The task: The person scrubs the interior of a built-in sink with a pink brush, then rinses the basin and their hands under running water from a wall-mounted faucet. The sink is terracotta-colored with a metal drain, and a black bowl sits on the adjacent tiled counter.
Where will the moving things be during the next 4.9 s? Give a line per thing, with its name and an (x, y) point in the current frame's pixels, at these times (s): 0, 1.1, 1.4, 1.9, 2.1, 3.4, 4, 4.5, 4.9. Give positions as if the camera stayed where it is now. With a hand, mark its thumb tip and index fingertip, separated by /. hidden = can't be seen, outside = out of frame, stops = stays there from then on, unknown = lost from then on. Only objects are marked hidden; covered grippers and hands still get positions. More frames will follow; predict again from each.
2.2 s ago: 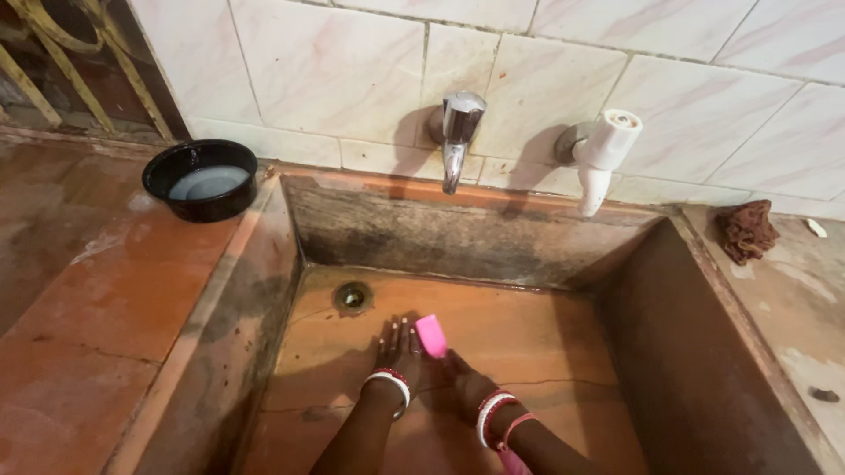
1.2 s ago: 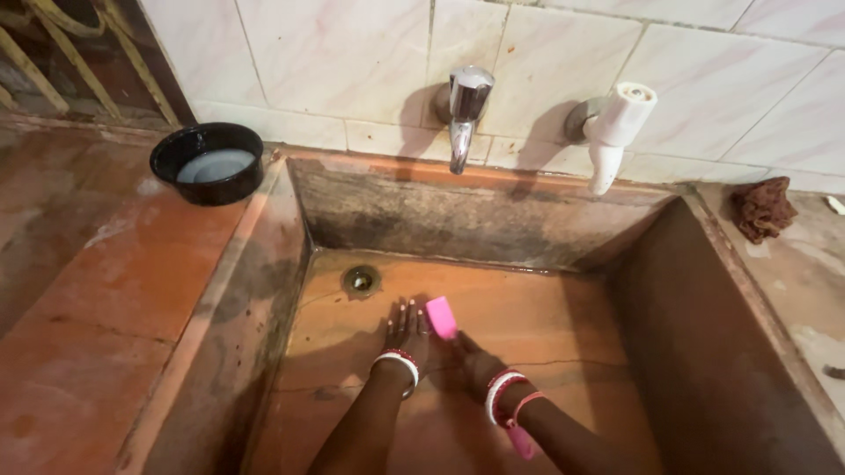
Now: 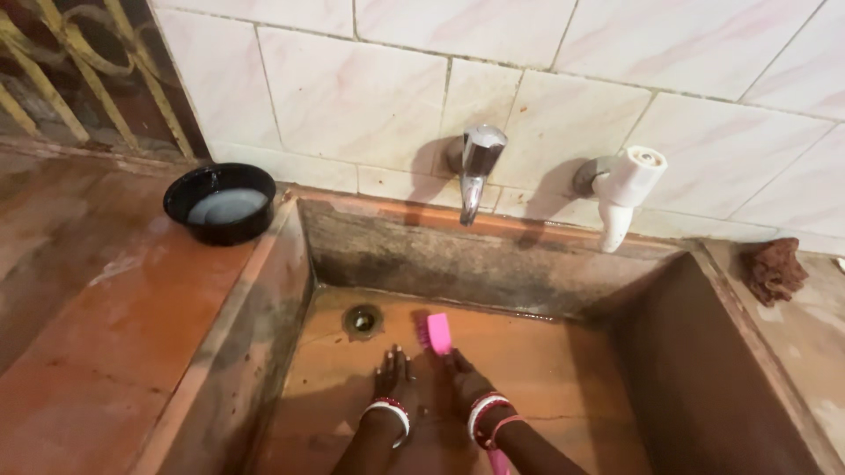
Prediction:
pink scrub brush: (440, 336) (526, 348) (510, 346) (602, 361) (606, 364) (570, 381) (580, 376) (492, 378) (544, 370)
left hand: (422, 404)/(404, 356) (467, 403)/(454, 353) (479, 402)/(467, 352) (477, 416)/(465, 368) (479, 416)/(466, 368) (473, 421)/(462, 371) (469, 416)/(457, 367) stops
right hand: (443, 375)/(440, 356) (537, 391)/(522, 367) (522, 392)/(521, 370) (621, 436)/(623, 423) (617, 432)/(618, 418) (571, 434)/(563, 415) (587, 425)/(575, 402) (526, 434)/(504, 405) (575, 431)/(554, 395)

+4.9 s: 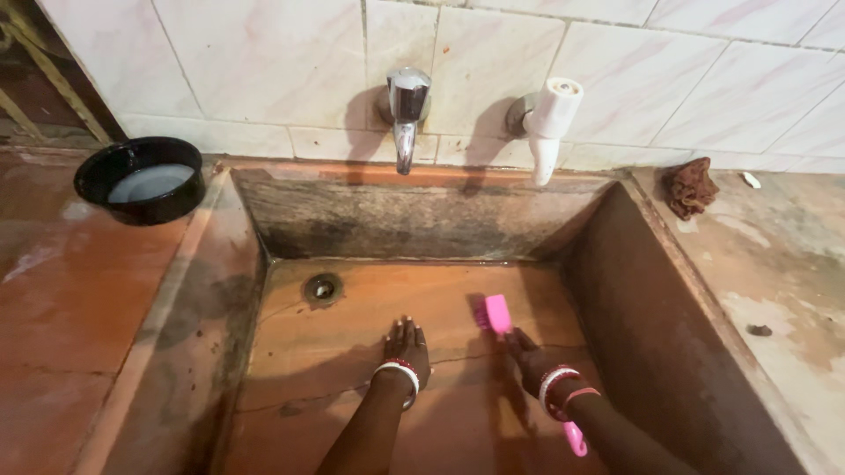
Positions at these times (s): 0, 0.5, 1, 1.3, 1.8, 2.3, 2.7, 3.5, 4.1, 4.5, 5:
pink scrub brush: (499, 317) (429, 367) (457, 341) (444, 353) (399, 384) (378, 429) (414, 360) (343, 366) (303, 417) (364, 335) (311, 413)
left hand: (431, 366)/(414, 321) (402, 352)/(398, 314) (393, 351)/(392, 308) (383, 357)/(384, 311) (359, 375)/(363, 321) (360, 379)/(361, 329) (339, 372)/(339, 323) (295, 363)/(290, 321) (296, 372)/(292, 330) stops
right hand: (531, 367)/(510, 338) (486, 403)/(446, 376) (510, 385)/(469, 354) (500, 395)/(451, 366) (456, 411)/(420, 386) (460, 439)/(394, 426) (474, 392)/(428, 374) (377, 393)/(366, 371) (334, 436)/(311, 409) (395, 378)/(379, 357) (348, 426)/(332, 409)

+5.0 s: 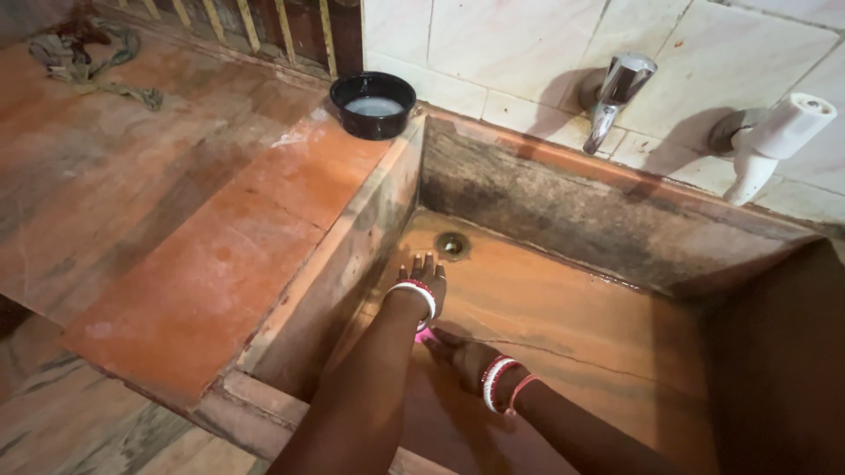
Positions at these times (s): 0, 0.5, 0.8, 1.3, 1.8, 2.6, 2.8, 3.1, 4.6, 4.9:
pink scrub brush: (424, 335) (463, 309) (436, 353) (508, 316) (511, 353) (573, 407) (577, 392) (611, 356) (669, 354) (641, 347)
left hand: (430, 295)/(437, 262) (434, 294)/(440, 262) (434, 295)/(442, 261) (443, 297)/(451, 266) (478, 302)/(486, 275) (533, 337)/(548, 309) (537, 335)/(548, 310) (535, 336)/(548, 311) (549, 338)/(562, 318) (543, 339)/(559, 317)
right hand: (451, 358)/(440, 339) (489, 340)/(475, 323) (512, 384)/(452, 358) (564, 364)/(513, 332) (584, 395)/(527, 370) (665, 446)/(592, 418) (661, 434)/(600, 405) (642, 398)/(617, 372) (665, 376)/(662, 372) (650, 390)/(638, 369)

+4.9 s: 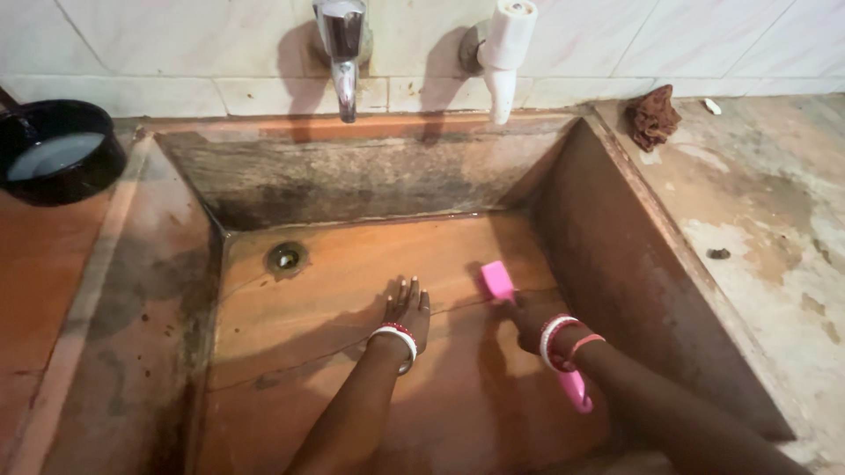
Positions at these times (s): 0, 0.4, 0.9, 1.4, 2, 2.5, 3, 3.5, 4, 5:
pink scrub brush: (499, 282) (494, 281) (493, 281) (536, 275) (505, 274) (475, 290) (520, 273) (459, 298) (527, 273) (518, 259)
left hand: (413, 319)/(421, 288) (414, 321)/(423, 288) (414, 321)/(423, 287) (415, 318)/(423, 287) (410, 317)/(419, 285) (410, 318)/(417, 286) (410, 313)/(415, 283) (406, 312)/(413, 279) (406, 310)/(413, 279) (397, 312)/(404, 281)
right hand: (518, 318)/(504, 303) (538, 328)/(503, 295) (529, 327)/(501, 299) (534, 297)/(539, 292) (527, 314)/(517, 287) (530, 333)/(488, 305) (529, 295)/(530, 285) (529, 334)/(472, 310) (528, 292)/(529, 294) (514, 288)/(517, 278)

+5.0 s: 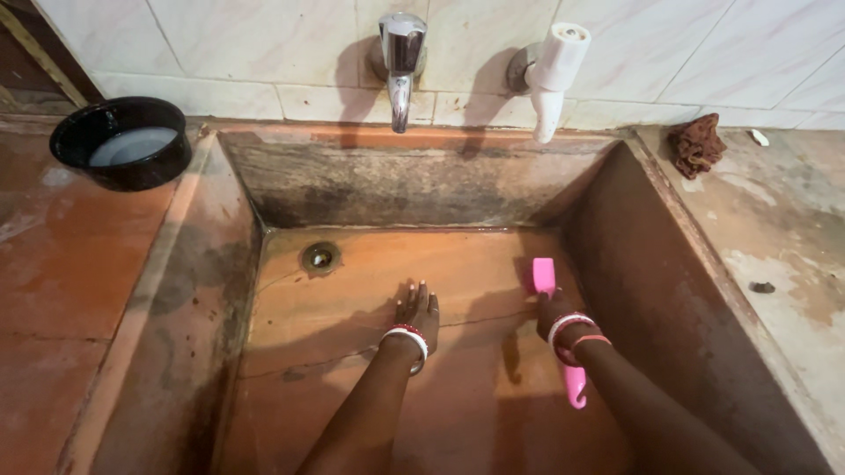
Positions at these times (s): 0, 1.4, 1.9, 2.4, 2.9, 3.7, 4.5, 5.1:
pink scrub brush: (544, 278) (463, 286) (513, 279) (479, 282) (491, 278) (524, 279) (551, 285) (468, 295)
right hand: (537, 306)/(541, 297) (501, 327)/(472, 301) (520, 321)/(512, 303) (499, 317)/(483, 293) (498, 313)/(494, 301) (523, 319)/(526, 301) (552, 332)/(545, 314) (489, 339)/(477, 315)

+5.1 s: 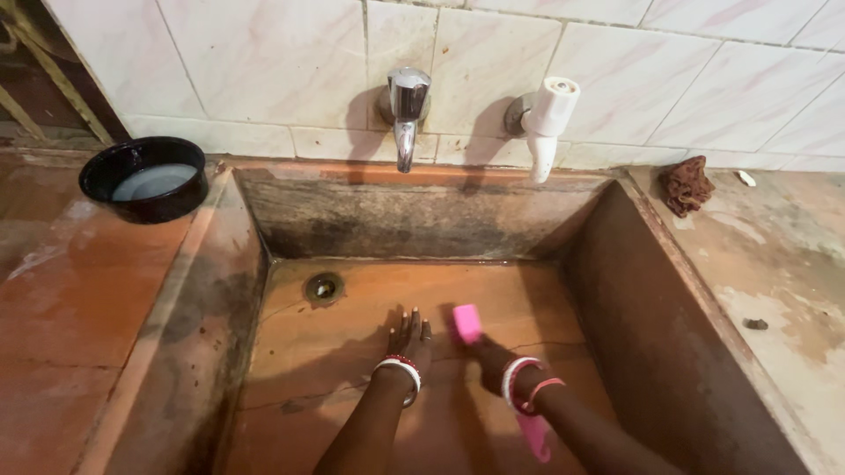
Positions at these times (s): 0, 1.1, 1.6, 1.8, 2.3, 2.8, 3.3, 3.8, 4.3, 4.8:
pink scrub brush: (467, 325) (504, 314) (479, 318) (444, 328) (533, 311) (442, 331) (541, 313) (454, 319) (536, 308) (461, 317)
right hand: (488, 369)/(477, 345) (521, 358)/(504, 333) (501, 368)/(477, 341) (481, 379)/(455, 347) (543, 366)/(540, 349) (483, 374)/(451, 347) (534, 355)/(540, 342) (477, 358)/(463, 335) (540, 352)/(538, 342) (492, 356)/(467, 328)

